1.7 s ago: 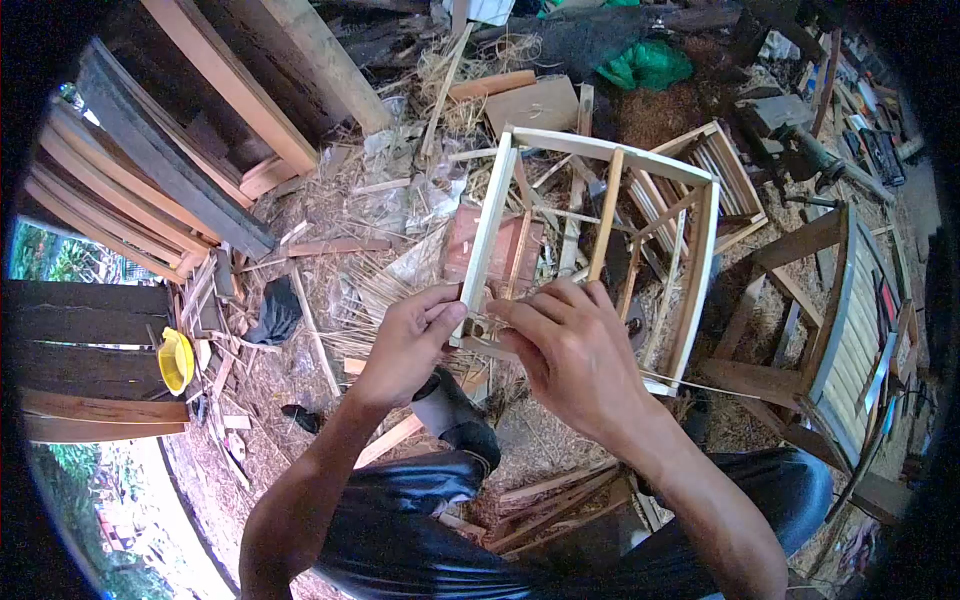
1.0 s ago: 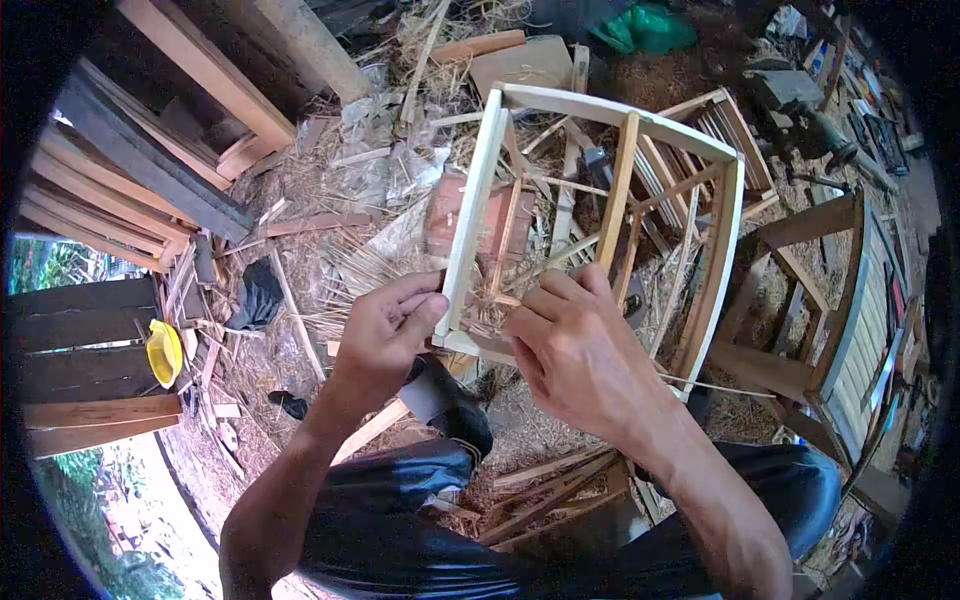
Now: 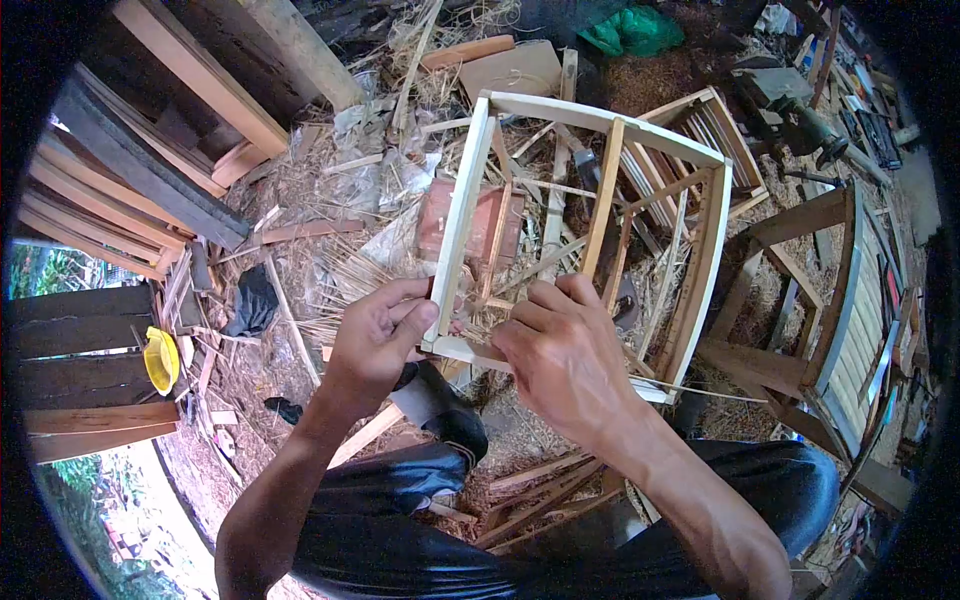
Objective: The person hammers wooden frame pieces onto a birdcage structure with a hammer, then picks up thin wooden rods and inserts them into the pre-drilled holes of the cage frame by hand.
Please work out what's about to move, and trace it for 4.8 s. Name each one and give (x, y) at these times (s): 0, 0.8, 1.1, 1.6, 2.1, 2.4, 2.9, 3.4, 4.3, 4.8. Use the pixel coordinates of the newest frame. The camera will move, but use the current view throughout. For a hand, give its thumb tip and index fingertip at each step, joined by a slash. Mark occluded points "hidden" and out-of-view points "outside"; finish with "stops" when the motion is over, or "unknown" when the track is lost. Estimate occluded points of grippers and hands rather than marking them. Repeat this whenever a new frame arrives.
wooden birdcage frame: (582, 232) (593, 246) (586, 251) (580, 234) (586, 242) (580, 244) (588, 247) (582, 250) stops
thin wooden rod: (633, 376) (633, 385) (617, 385) (618, 383) (627, 380) (618, 379) (635, 379) (645, 393) (633, 386) (626, 385)
left hand: (432, 304)/(443, 286) (437, 308)/(443, 291) (445, 319)/(450, 295) (431, 304)/(440, 289) (437, 302)/(447, 285) (438, 302)/(446, 286) (442, 300)/(451, 290) (442, 306)/(454, 289) stops
right hand: (515, 352)/(512, 343) (512, 360)/(502, 342) (499, 367)/(489, 346) (511, 437)/(503, 390) (649, 384)/(641, 373) (651, 372)/(645, 352) (516, 341)/(485, 314) (519, 353)/(513, 348) (523, 359)/(499, 345) (524, 360)/(496, 340)

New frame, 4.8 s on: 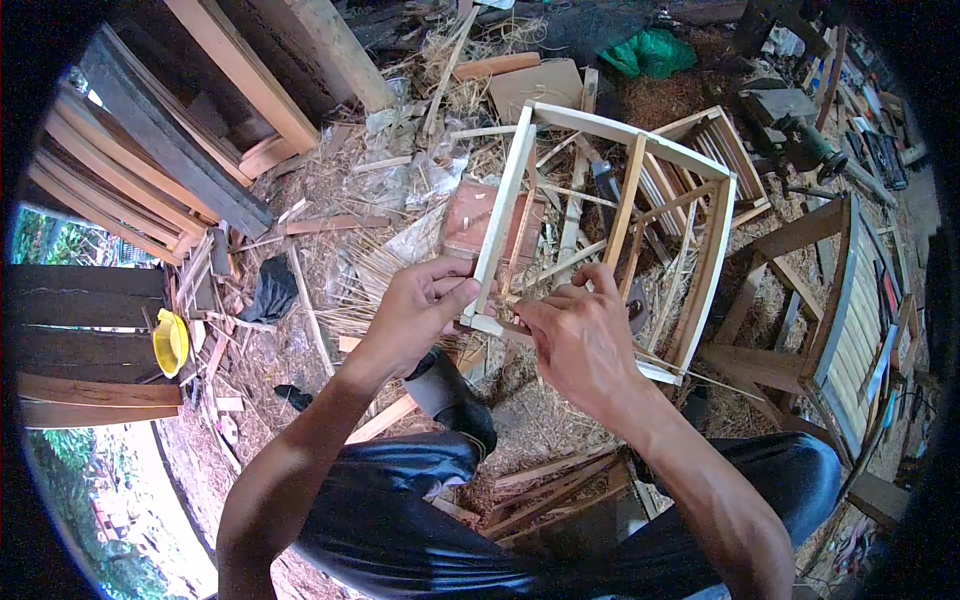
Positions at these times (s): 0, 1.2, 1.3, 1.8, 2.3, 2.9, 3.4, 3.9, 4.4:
wooden birdcage frame: (600, 237) (603, 243) (604, 243) (606, 245) (609, 246) (610, 245) (617, 250) stops
left hand: (476, 279)/(483, 269) (483, 289)/(488, 276) (481, 286)/(488, 275) (486, 291)/(491, 283) (487, 291)/(491, 281) (490, 295)/(491, 284) (497, 299)/(499, 283) stops
right hand: (548, 329)/(525, 308) (540, 334)/(524, 324) (538, 333)/(522, 324) (543, 338)/(532, 328) (545, 345)/(532, 325) (530, 326)/(518, 311) (552, 334)/(533, 325) (539, 329)/(520, 318) (543, 340)/(523, 320)

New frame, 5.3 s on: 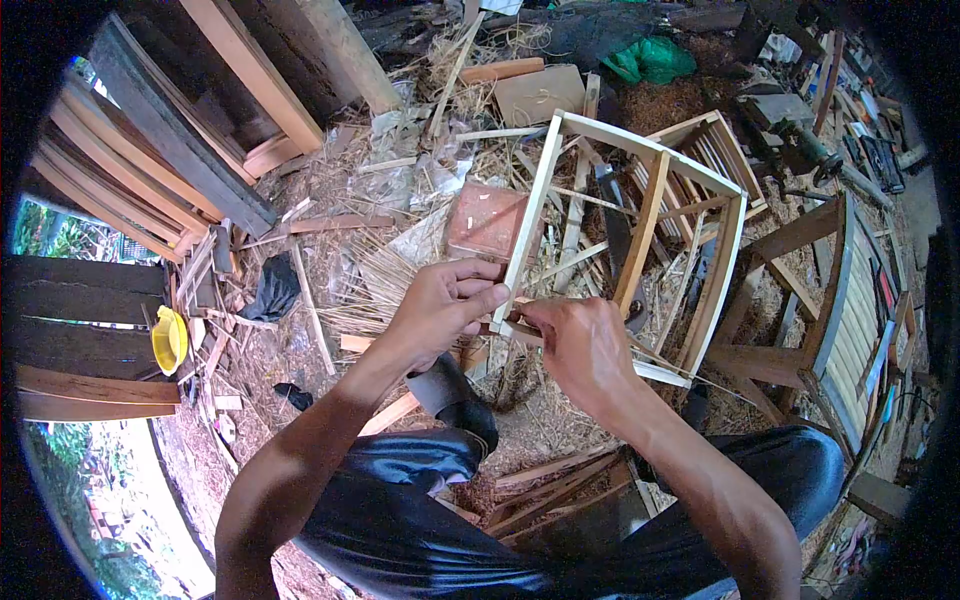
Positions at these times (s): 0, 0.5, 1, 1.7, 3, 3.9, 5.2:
wooden birdcage frame: (621, 243) (621, 246) (622, 246) (625, 244) (635, 249) (634, 207) (603, 192)
thin wooden rod: (639, 351) (638, 352) (631, 352) (631, 353) (653, 361) (640, 313) hidden
left hand: (505, 289)/(508, 274) (504, 291)/(506, 276) (510, 290)/(509, 278) (508, 293)/(510, 282) (515, 292)/(511, 270) (483, 192)/(485, 172) (484, 243)/(492, 225)
right hand: (551, 330)/(530, 313) (556, 325)/(531, 308) (547, 323)/(531, 306) (543, 317)/(529, 305) (557, 324)/(546, 315) (692, 348)/(688, 333) (532, 247)/(525, 240)

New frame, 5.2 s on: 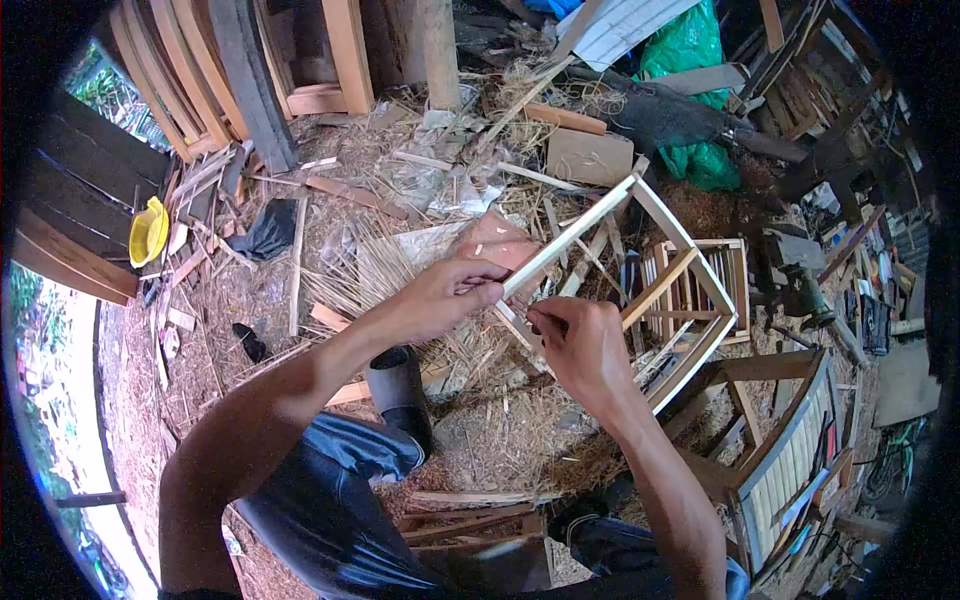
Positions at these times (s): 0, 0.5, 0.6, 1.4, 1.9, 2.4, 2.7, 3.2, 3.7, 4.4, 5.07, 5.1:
wooden birdcage frame: (622, 288) (616, 297) (617, 296) (644, 318) (727, 337) (799, 370) (761, 345) (578, 524) (600, 467) (635, 479) (703, 509) (704, 509)
left hand: (504, 291)/(513, 275) (497, 285)/(505, 276) (494, 283)/(505, 277) (573, 274)/(544, 272) (552, 292)/(511, 290) (147, 346)/(302, 335) (148, 285)/(274, 250) (553, 450)/(527, 336) (600, 320)/(535, 326) (651, 334)/(619, 325) (739, 293)/(713, 307) (736, 288)/(713, 303)
right hand: (544, 312)/(541, 303) (536, 316)/(533, 309) (536, 314)/(533, 311) (679, 379)/(703, 358) (764, 414)/(750, 386) (831, 445)/(843, 418) (797, 411)/(804, 385) (634, 523)/(649, 486) (531, 434)/(529, 394) (615, 403)/(603, 388) (711, 439)/(690, 415) (714, 438)/(692, 413)

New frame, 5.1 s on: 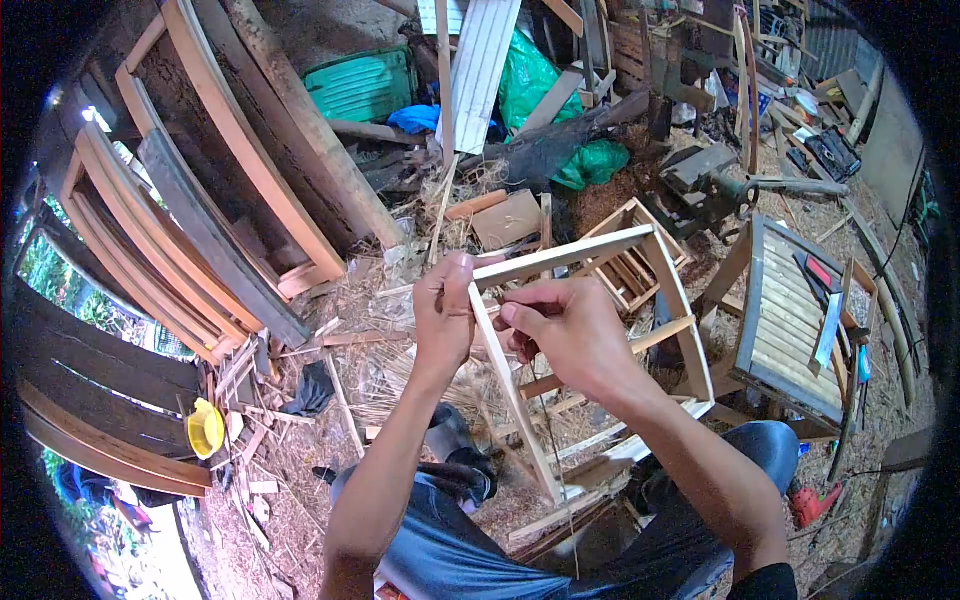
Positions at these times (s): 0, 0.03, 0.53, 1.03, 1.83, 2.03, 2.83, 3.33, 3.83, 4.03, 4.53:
wooden birdcage frame: (588, 360) (590, 360) (589, 359) (635, 295) (895, 137) hidden (858, 251) (830, 256) stops
thin wooden rod: (552, 438) (553, 437) (551, 448) hidden hidden hidden hidden (771, 292) (767, 295) stops
left hand: (463, 253)/(492, 263) (461, 253)/(491, 262) (454, 259)/(487, 268) (480, 199)/(506, 206) (786, 30)/(754, 27) (816, 201)/(816, 142) (790, 324)/(789, 307) (782, 323)/(787, 297) stops
right hand: (508, 309)/(502, 309) (509, 308)/(502, 307) (505, 321)/(502, 325) (756, 267)/(823, 243) unknown

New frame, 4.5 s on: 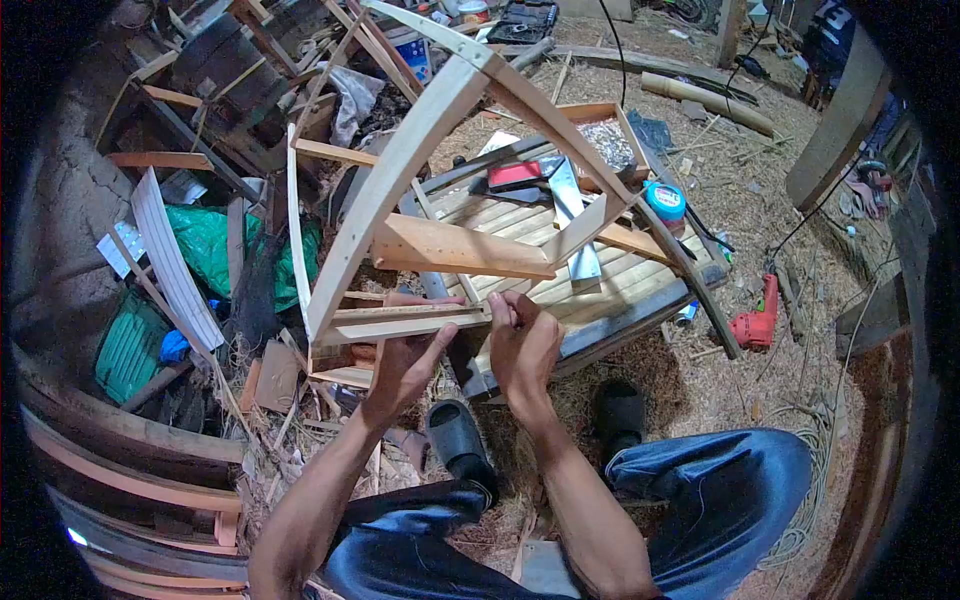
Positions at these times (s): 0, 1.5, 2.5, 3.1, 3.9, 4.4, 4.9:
wooden birdcage frame: (453, 192) (445, 185) (444, 171) (424, 190) (428, 192) (428, 206) (422, 210)
thin wooden rod: (413, 313) (417, 317) (415, 304) (404, 326) (403, 328) (405, 334) (400, 337)
right hand: (501, 292)/(499, 299) (497, 299)/(500, 303) (698, 246)/(696, 224) (693, 242)/(694, 245) (662, 251)/(668, 232) (506, 352)/(497, 322) (513, 367)/(480, 317)

